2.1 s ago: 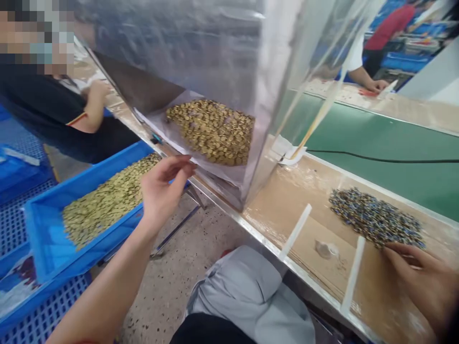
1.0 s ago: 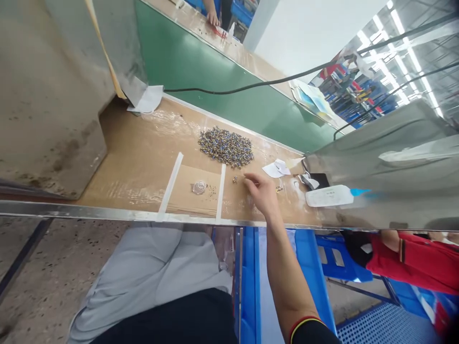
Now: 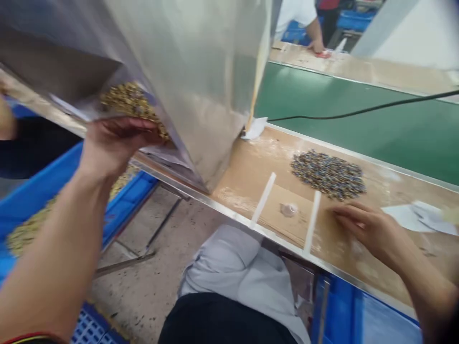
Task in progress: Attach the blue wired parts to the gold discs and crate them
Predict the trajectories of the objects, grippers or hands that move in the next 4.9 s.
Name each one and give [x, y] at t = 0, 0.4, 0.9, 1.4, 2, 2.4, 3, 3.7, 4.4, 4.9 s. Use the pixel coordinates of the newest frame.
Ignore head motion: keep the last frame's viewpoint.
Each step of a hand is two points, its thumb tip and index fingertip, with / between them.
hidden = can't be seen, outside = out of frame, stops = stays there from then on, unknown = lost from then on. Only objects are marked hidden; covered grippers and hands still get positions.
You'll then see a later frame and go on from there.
small gold disc: hidden [176, 204] [247, 211] [267, 210] stops
blue and gold wired part: hidden hidden [315, 213] [297, 208] [295, 206] [294, 206] [293, 206] [301, 207] [302, 206] [306, 206]
left hand: [139, 122]/[142, 127] [176, 209]/[177, 196] [247, 214]/[245, 205] [271, 213]/[268, 205] stops
right hand: [333, 215]/[328, 214] [329, 215]/[331, 214] [320, 215]/[320, 211] [305, 210]/[301, 206] [303, 206]/[297, 202] [301, 206]/[295, 202] [301, 206]/[294, 202] [309, 207]/[305, 202] [310, 208]/[307, 203] [313, 208]/[309, 203]

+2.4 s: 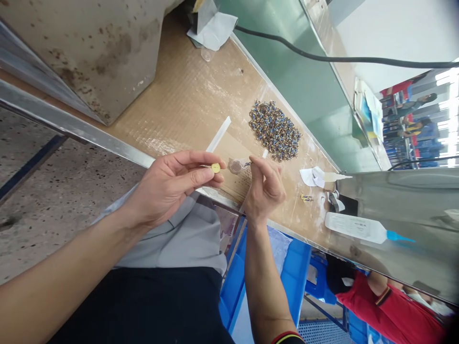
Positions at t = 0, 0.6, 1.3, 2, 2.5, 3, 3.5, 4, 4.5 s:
small gold disc: [216, 168] [216, 168] [216, 168] [217, 167] [218, 167] [223, 168] [236, 174] [236, 181] [237, 181]
blue and gold wired part: [247, 164] [247, 165] [254, 167] [254, 166] [257, 165] [255, 164] [264, 173] [245, 182] [243, 182]
left hand: [221, 171]/[219, 162] [222, 171]/[220, 162] [223, 170]/[222, 161] [222, 170]/[221, 161] [223, 167]/[221, 161] [227, 170]/[224, 162] [241, 174]/[237, 168] [243, 180]/[239, 175] [242, 179]/[239, 176]
right hand: [256, 165]/[250, 160] [255, 165]/[249, 160] [263, 167]/[260, 161] [263, 168]/[260, 163] [265, 168]/[261, 163] [263, 167]/[259, 162] [272, 176]/[270, 170] [253, 182]/[254, 179] [251, 181]/[249, 179]

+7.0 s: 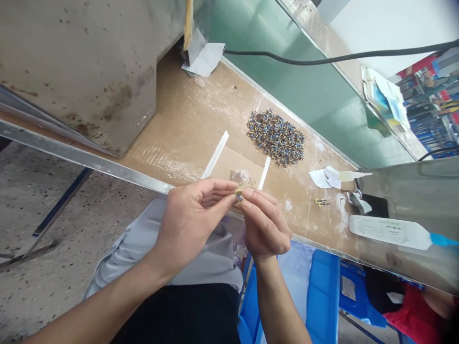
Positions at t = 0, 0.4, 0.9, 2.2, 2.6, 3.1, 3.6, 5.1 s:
small gold disc: [238, 192] [241, 199] [243, 205] [258, 205] [256, 208] [256, 209] [255, 209] [253, 214]
blue and gold wired part: [239, 199] [240, 207] [242, 214] [252, 197] [250, 200] [249, 203] [246, 213] [249, 225]
left hand: [245, 195]/[241, 190] [235, 199]/[244, 197] [236, 206]/[239, 187] [263, 211]/[252, 204] [260, 210]/[253, 207] [260, 213]/[254, 207] [255, 212]/[249, 201] [247, 214]/[247, 183]
right hand: [244, 207]/[245, 205] [248, 204]/[247, 195] [244, 207]/[243, 206] [265, 209]/[258, 211] [264, 211]/[257, 213] [266, 212]/[255, 214] [254, 221]/[259, 217] [252, 221]/[255, 221]

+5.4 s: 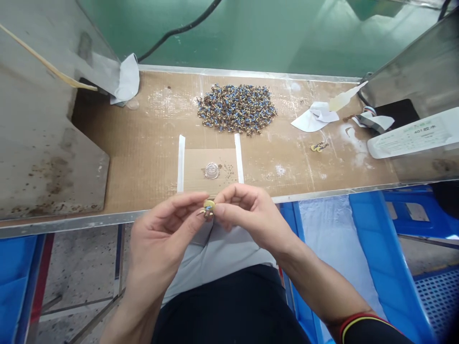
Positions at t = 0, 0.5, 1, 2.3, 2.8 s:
small gold disc: [209, 204] [209, 206] [208, 212] [209, 216] [215, 224]
blue and gold wired part: [207, 212] [199, 200] [198, 206] [200, 212] [214, 237]
left hand: [208, 209]/[203, 195] [211, 211]/[204, 200] [212, 217]/[204, 205] [212, 221]/[207, 210] [203, 227]/[214, 225]
right hand: [207, 213]/[216, 213] [208, 206]/[222, 216] [208, 211]/[220, 222] [211, 214]/[215, 224] [209, 243]/[214, 224]

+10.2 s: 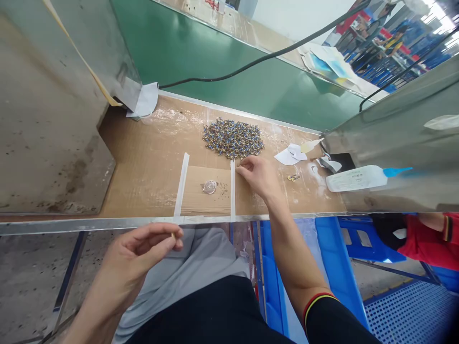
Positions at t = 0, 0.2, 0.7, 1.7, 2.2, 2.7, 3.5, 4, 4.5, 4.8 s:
small gold disc: [173, 236] [187, 218] [187, 210] hidden hidden hidden [195, 223] [199, 223] [201, 234] [190, 216]
blue and gold wired part: [237, 168] [236, 171] [240, 176] hidden hidden [205, 250] [212, 213] [204, 214] [219, 202] [219, 183]
left hand: [179, 237]/[176, 231] [189, 219]/[183, 214] [193, 210]/[188, 205] [197, 233]/[208, 222] [202, 250]/[211, 241] [199, 263]/[203, 260] [198, 222]/[198, 221] [200, 221]/[203, 225] [202, 235]/[202, 223] [193, 217]/[192, 212]
right hand: [240, 169]/[240, 170] [240, 173]/[238, 173] [241, 178]/[242, 175] unknown

